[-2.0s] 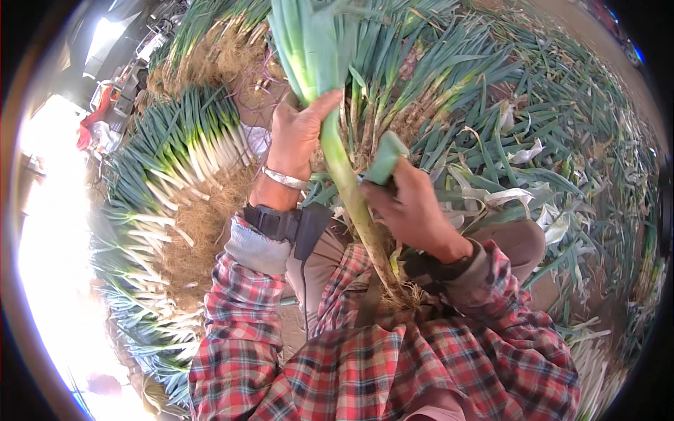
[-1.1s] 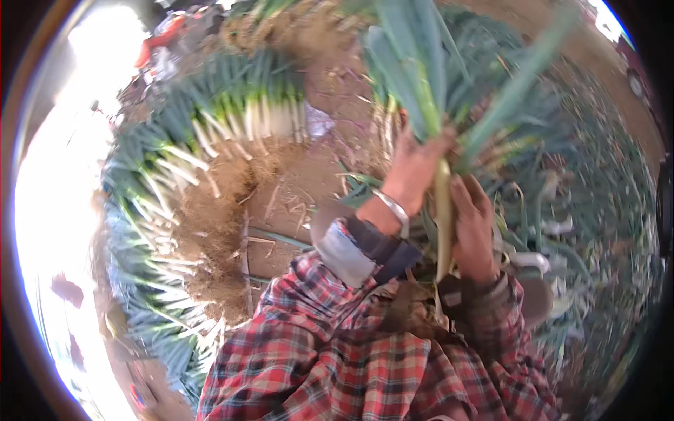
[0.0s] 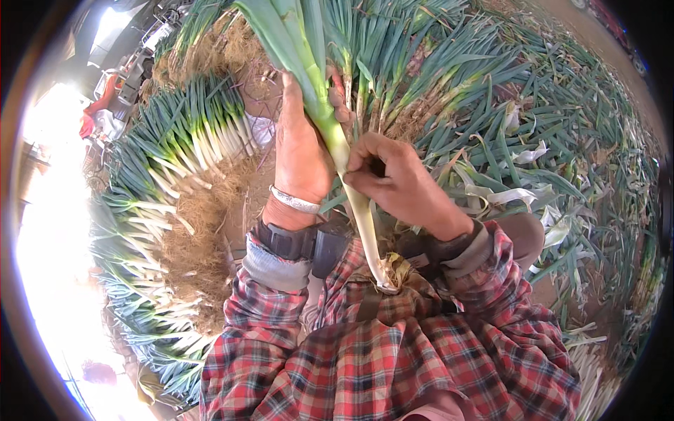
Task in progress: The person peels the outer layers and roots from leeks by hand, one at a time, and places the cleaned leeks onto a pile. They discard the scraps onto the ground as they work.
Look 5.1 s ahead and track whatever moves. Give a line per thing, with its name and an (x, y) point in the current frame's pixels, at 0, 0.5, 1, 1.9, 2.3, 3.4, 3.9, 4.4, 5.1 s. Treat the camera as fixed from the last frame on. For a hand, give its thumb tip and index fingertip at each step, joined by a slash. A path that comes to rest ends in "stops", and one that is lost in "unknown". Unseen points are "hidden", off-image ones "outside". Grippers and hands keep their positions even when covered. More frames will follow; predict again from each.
thick leek with long white stem: (337, 145) (342, 156) (322, 163) (316, 156) (304, 158) (342, 147) (328, 150) (253, 153) (259, 140)
thin white strip of leek skin: hidden hidden hidden hidden hidden hidden (394, 210) (386, 257) (346, 218)
left hand: (277, 76)/(327, 73) (313, 93)/(327, 92) (303, 105)/(311, 100) (288, 110)/(307, 105) (285, 117)/(295, 113) (334, 111)/(322, 108) (312, 116)/(320, 115) (206, 107)/(230, 102) (201, 101)/(247, 92)
right hand: (347, 181)/(352, 156) (370, 186)/(375, 178) (333, 184)/(338, 167) (352, 190)/(352, 183) (523, 212)/(522, 206) (353, 173)/(359, 160) (409, 204)/(407, 201) (403, 266)/(403, 252) (327, 210)/(332, 205)

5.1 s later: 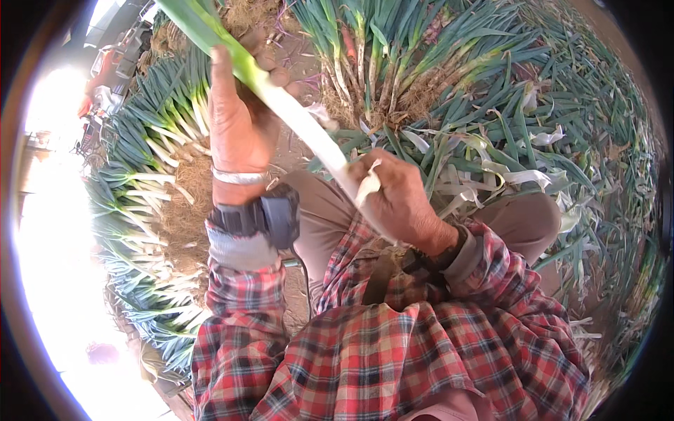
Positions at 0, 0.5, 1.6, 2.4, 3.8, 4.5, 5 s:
thick leek with long white stem: (270, 93) (216, 119) (217, 110) (233, 112) (158, 247) hidden hidden
slender leek with blemished stem: hidden hidden hidden hidden hidden (372, 55) (395, 70)
thin white strip of leek skin: (368, 186) (461, 189) hidden hidden hidden hidden hidden
left hand: (200, 48)/(256, 39) (134, 94)/(165, 85) (131, 86)/(167, 77) (181, 100)/(199, 80) (99, 318)/(99, 294) (186, 149)/(192, 146) (387, 103)/(384, 109)
right hand: (347, 177)/(351, 171) (475, 181)/(484, 168) (434, 195)/(444, 179) (384, 215)/(376, 196) (243, 249)/(240, 233) (407, 146)/(412, 148) (422, 108)/(421, 115)

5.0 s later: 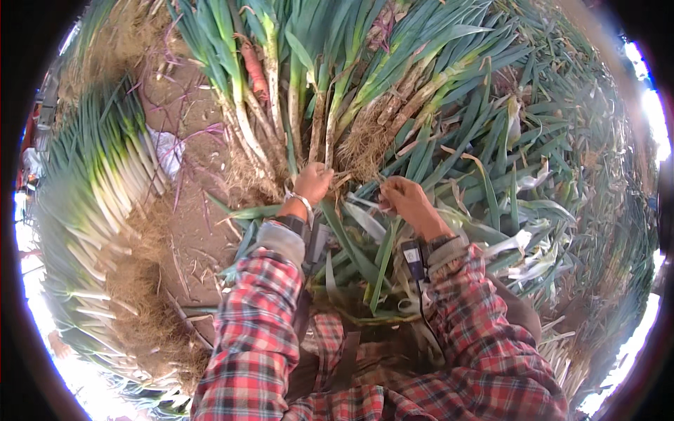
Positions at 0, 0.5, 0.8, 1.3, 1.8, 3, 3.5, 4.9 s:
slender leek with blemished stem: (334, 114) (373, 136) (381, 192) (326, 391) outside (129, 409) hidden outside
left hand: (327, 168)/(322, 172) (375, 218)/(370, 212) (356, 255)/(350, 240) (284, 380)/(323, 329) outside unknown
right hand: (378, 184)/(376, 192) (374, 135)/(371, 138) (366, 184)/(360, 179) (343, 357)/(342, 347) (378, 389)/(377, 360) (510, 295)/(522, 280) outside outside

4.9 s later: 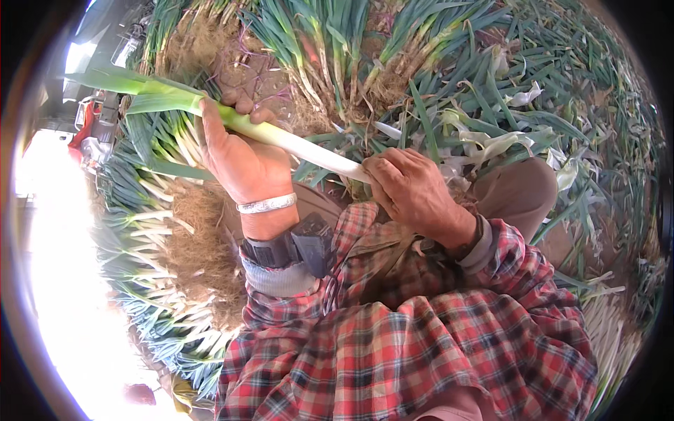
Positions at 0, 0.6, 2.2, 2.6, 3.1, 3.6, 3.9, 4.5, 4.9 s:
slender leek with blemished stem: (258, 129) (253, 142) (220, 168) (218, 171) (197, 209) (199, 210) (208, 199) (209, 196) (214, 177)
left hand: (201, 102)/(210, 94) (180, 117)/(191, 98) (140, 159)/(155, 134) (139, 167)/(151, 141) (128, 214)/(134, 196) (120, 220)/(123, 179) (125, 204)/(132, 160) (126, 194)/(134, 153) (123, 176)/(133, 128)
right hand: (367, 183)/(367, 167) (384, 173)/(384, 163) (359, 184)/(363, 169) (361, 182)/(367, 169) (316, 202)/(322, 192) (350, 177)/(344, 158) (331, 205)/(330, 190) (399, 141)/(398, 159) (354, 211)/(341, 186)

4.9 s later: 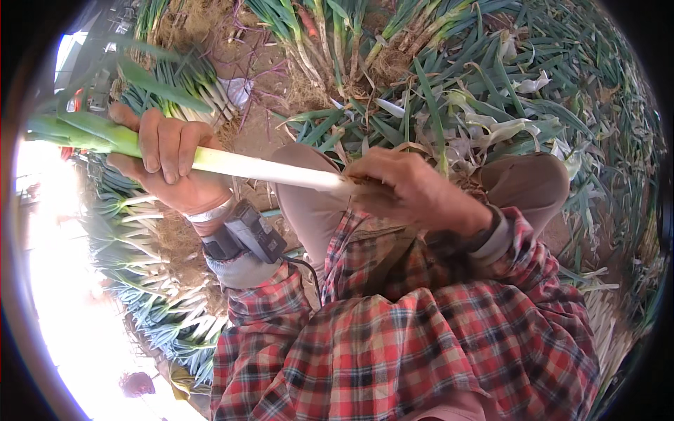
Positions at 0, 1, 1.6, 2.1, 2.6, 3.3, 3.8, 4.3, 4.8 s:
slender leek with blemished stem: (202, 159) (282, 87) (308, 88) (299, 80) (337, 62) (362, 43) (247, 60) (169, 109) (184, 113)
narrow green leek leaf: hidden outside outside (561, 61) hidden hidden hidden hidden hidden
wide white and green leek sheath: hidden hidden hidden hidden hidden hidden (375, 137) (475, 114) hidden
left hand: (102, 164)/(110, 109) (220, 68)/(254, 55) (248, 27)/(260, 10) (241, 35)/(246, 36) (300, 38)/(304, 42) (331, 15)/(355, 27) (181, 7)/(208, 12) (109, 109)/(122, 100) (141, 111)/(152, 104)
right hand: (358, 196)/(344, 167) (306, 103)/(307, 89) (285, 53)/(273, 40) (527, 63)/(522, 62) (386, 141)/(385, 113) (393, 126)/(398, 120) (386, 128)/(385, 121) (547, 139)/(544, 139) (499, 110)/(498, 72)

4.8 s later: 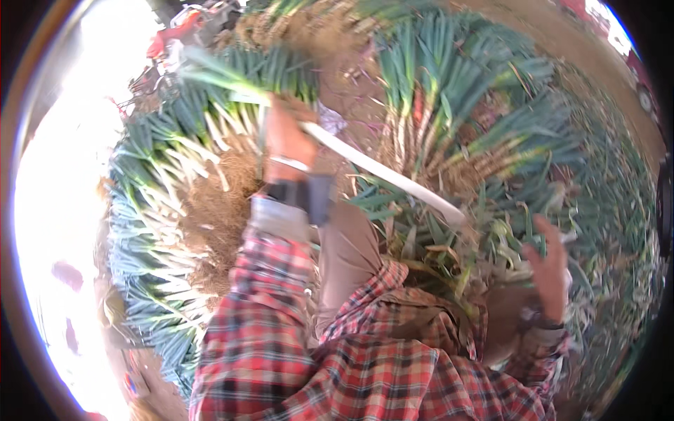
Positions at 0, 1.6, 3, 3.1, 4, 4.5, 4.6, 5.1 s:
leek with broad leaves and muddy stem: hidden hidden (469, 173) (466, 175) (482, 178) (503, 182) (503, 186) (508, 206)
dry brown leek leaf: hidden hidden (488, 135) (485, 134) (504, 253) (520, 273) (519, 280) (514, 294)
left hand: (267, 93)/(280, 96) (247, 179)/(252, 177) (446, 146)/(438, 150) (462, 134)/(455, 139) (487, 137)/(480, 132) (502, 158)/(507, 144) (502, 162)/(505, 151) (507, 179)/(512, 174)
right hand: (524, 248)/(536, 221) (423, 210)/(423, 209) (467, 186)/(467, 179) (460, 199)/(461, 188) (480, 254)/(465, 244) (458, 246)/(464, 241) (461, 244)/(469, 241) (467, 267)/(462, 250)

